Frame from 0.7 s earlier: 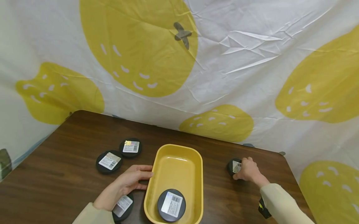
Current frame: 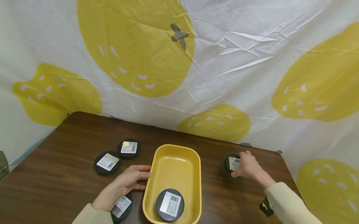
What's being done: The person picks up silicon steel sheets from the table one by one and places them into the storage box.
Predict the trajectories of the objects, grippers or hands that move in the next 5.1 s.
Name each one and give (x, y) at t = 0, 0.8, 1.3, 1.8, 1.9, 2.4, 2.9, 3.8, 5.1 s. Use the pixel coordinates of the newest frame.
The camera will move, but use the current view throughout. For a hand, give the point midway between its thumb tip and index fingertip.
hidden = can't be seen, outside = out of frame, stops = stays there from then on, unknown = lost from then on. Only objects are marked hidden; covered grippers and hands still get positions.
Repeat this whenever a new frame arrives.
black round disc with label: (233, 164) (225, 166) (220, 167) (214, 169) (213, 170) (207, 171) (197, 172) (185, 176) (172, 191)
right hand: (229, 161) (221, 163) (216, 165) (211, 166) (209, 166) (204, 167) (196, 169) (185, 173) (172, 187)

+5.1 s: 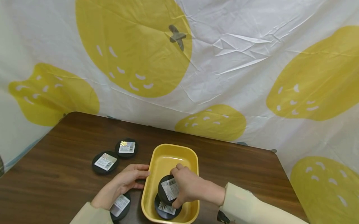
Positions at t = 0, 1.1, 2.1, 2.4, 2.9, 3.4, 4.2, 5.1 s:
black round disc with label: (170, 189) (168, 201) stops
left hand: (151, 167) (151, 167) (151, 167) (151, 167) (151, 167) (150, 165) (137, 160) (122, 170)
right hand: (171, 186) (169, 197) (169, 195) (169, 193) (175, 182) (183, 169) (191, 159) (195, 155)

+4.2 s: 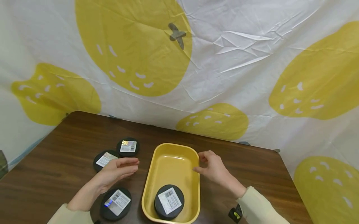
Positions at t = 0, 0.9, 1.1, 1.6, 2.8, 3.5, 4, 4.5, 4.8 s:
black round disc with label: (117, 203) (117, 203) (117, 203) (117, 203) (118, 202) (118, 194) (126, 173) (143, 160) (154, 155)
left hand: (138, 160) (123, 169) (121, 171) (120, 184) (124, 195) (123, 187) (129, 166) (143, 154) (152, 150)

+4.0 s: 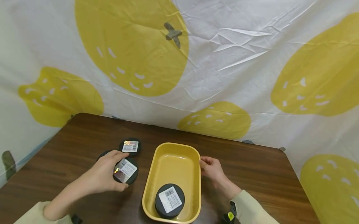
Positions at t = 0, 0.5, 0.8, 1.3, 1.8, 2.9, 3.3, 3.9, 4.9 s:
black round disc with label: (125, 171) (139, 158) (150, 153) (165, 149) (173, 150) (179, 155) (183, 156) (183, 158) (177, 167)
left hand: (130, 165) (144, 153) (152, 149) (166, 145) (173, 145) (179, 152) (182, 153) (183, 156) (179, 163)

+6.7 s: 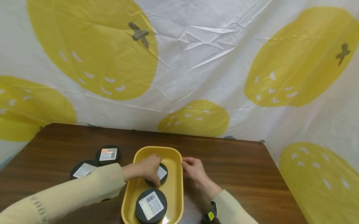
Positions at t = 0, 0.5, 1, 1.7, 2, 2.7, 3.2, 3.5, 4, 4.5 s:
left hand: (159, 170) (156, 155) (150, 151) (137, 151) (135, 150) (126, 151) (124, 152) (122, 153) (115, 153) (109, 154)

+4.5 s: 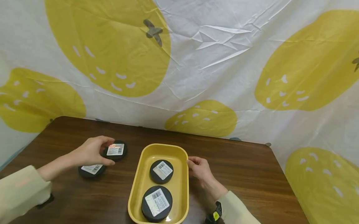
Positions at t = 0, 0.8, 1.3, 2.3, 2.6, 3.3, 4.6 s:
left hand: (117, 149) (111, 152) (108, 154) (103, 159) (101, 160) stops

